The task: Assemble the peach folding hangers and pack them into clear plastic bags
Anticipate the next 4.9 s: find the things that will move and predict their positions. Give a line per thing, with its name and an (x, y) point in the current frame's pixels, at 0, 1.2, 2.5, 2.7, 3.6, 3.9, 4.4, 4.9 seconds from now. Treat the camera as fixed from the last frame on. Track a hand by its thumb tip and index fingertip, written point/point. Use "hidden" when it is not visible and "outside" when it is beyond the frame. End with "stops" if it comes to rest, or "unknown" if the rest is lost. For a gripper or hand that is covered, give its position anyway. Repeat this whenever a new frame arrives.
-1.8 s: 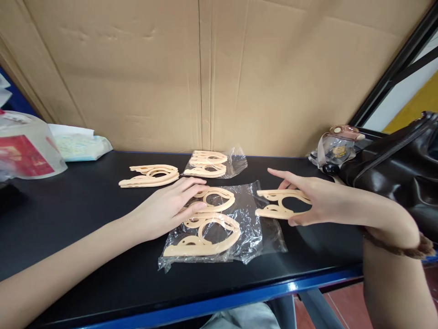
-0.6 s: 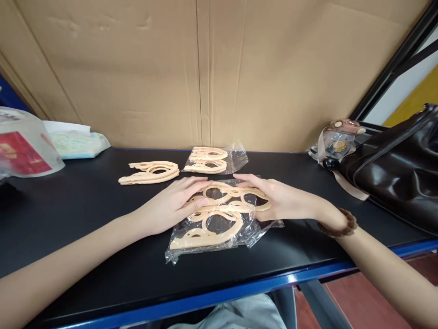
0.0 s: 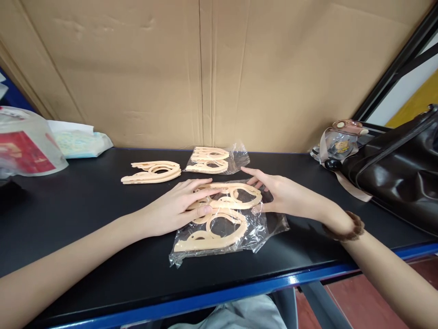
peach folding hanger: (234, 196) (210, 196) (210, 196) (208, 196) (206, 195) (206, 195) (206, 195) hidden
peach folding hanger: (153, 169) (153, 169) (153, 169) (153, 169) (153, 169) (155, 168) (155, 171) (193, 170)
left hand: (212, 209)/(223, 191) (211, 206)/(216, 180) (201, 208)/(207, 184) (200, 203)/(207, 184) (178, 173)/(181, 157) (163, 172)/(157, 154) (158, 174)/(153, 159) (191, 186)/(196, 144)
right hand: (249, 209)/(238, 168) (231, 203)/(226, 170) (228, 204)/(224, 173) (229, 203)/(224, 173) (248, 185)/(242, 160) (253, 178)/(247, 161) (251, 178)/(246, 167) (238, 194)/(235, 165)

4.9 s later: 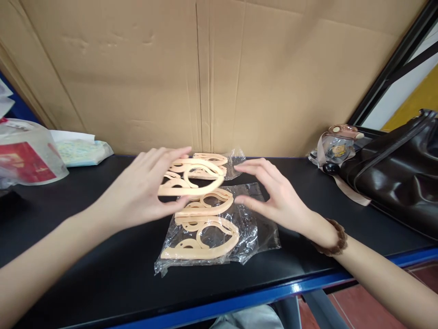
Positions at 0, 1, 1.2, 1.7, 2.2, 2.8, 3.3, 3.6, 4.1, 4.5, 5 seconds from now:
peach folding hanger: (192, 178) (219, 233) (219, 234) (219, 238) (220, 237) (218, 236) (216, 240) (219, 240) (283, 186) (270, 214) (249, 222)
left hand: (190, 194)/(195, 152) (208, 227)/(223, 224) (207, 227)/(223, 222) (208, 225)/(216, 220) (207, 227)/(219, 225) (209, 228)/(222, 225) (212, 241)/(219, 236) (214, 240)/(223, 233) (200, 203)/(211, 194) (208, 215)/(224, 201) (206, 215)/(220, 196)
right hand: (237, 201)/(233, 172) (231, 269)/(222, 210) (232, 268)/(221, 209) (237, 275)/(219, 211) (234, 271)/(218, 214) (231, 270)/(217, 217) (230, 270)/(215, 219) (233, 266)/(218, 217) (286, 200)/(279, 174) (283, 230)/(261, 200) (263, 240)/(247, 206)

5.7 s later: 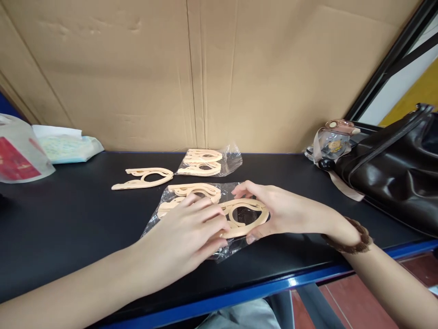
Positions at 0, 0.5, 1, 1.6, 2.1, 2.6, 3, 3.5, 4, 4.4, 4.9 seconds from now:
peach folding hanger: (241, 218) (235, 220) (213, 228) (201, 233) (188, 237) (182, 241) stops
peach folding hanger: (144, 178) (144, 178) (144, 178) (144, 178) (144, 178) (144, 178) (142, 171) (208, 215) (241, 189) (262, 201) (253, 208)
clear plastic bag of hangers: (205, 218) (208, 220) (203, 227) stops
left hand: (228, 241)/(226, 237) (236, 232)/(237, 221) (192, 205)/(209, 197) (197, 231)/(212, 198) (200, 230)/(211, 194) unknown
right hand: (248, 245)/(236, 202) (242, 247)/(222, 193) (244, 244)/(217, 190) (237, 237)/(214, 192) (222, 245)/(206, 195) (245, 189)/(238, 169) (242, 194)/(235, 177) (226, 251)/(214, 186) (246, 208)/(234, 164) (272, 212)/(251, 174) (262, 230)/(237, 189)

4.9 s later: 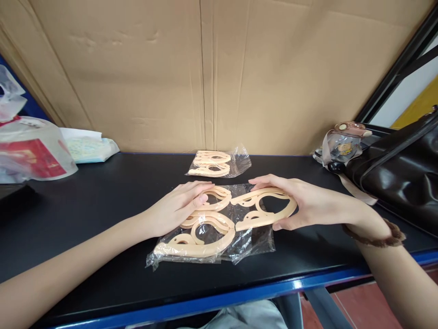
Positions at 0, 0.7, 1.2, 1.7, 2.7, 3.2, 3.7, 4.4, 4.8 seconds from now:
peach folding hanger: (266, 207) (234, 209) (224, 207) (217, 211) (208, 213) (205, 212) hidden hidden hidden
clear plastic bag of hangers: (214, 225) (213, 227) (213, 227) (208, 227) (204, 228) (203, 225) (209, 241) (210, 230) (205, 240)
left hand: (207, 195)/(214, 186) (212, 207)/(219, 189) (216, 229)/(222, 193) (209, 203)/(219, 183) (200, 234)/(217, 190) (206, 231)/(218, 191) (198, 191)/(181, 202) (190, 184)/(190, 189) (178, 197)/(183, 206)
right hand: (274, 229)/(248, 189) (242, 230)/(228, 179) (251, 220)/(234, 177) (240, 223)/(229, 180) (229, 225)/(221, 185) (224, 217)/(218, 183) (247, 188)/(250, 182) (255, 189)/(256, 194) (254, 207)/(237, 216)

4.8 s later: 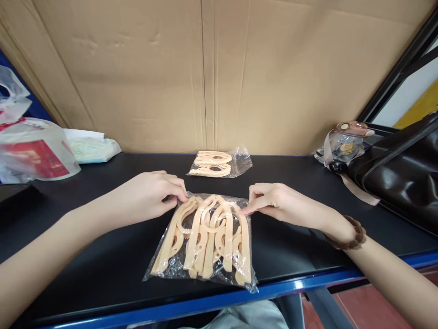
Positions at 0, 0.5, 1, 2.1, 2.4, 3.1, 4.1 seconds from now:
clear plastic bag of hangers: (207, 239) (213, 240) (219, 242) (213, 162) (209, 161) (218, 160) (222, 159)
left hand: (179, 197)/(184, 206) (198, 231)/(213, 214) (225, 294)/(235, 218) (204, 159)/(223, 160) (194, 161)/(196, 151) (217, 173)/(199, 150) (230, 218)/(223, 190)
right hand: (255, 207)/(238, 216) (264, 192)/(256, 208) (235, 163)/(227, 158) (230, 148)/(222, 147) (223, 159)/(221, 150) (231, 161)/(228, 151) (232, 209)/(225, 188)

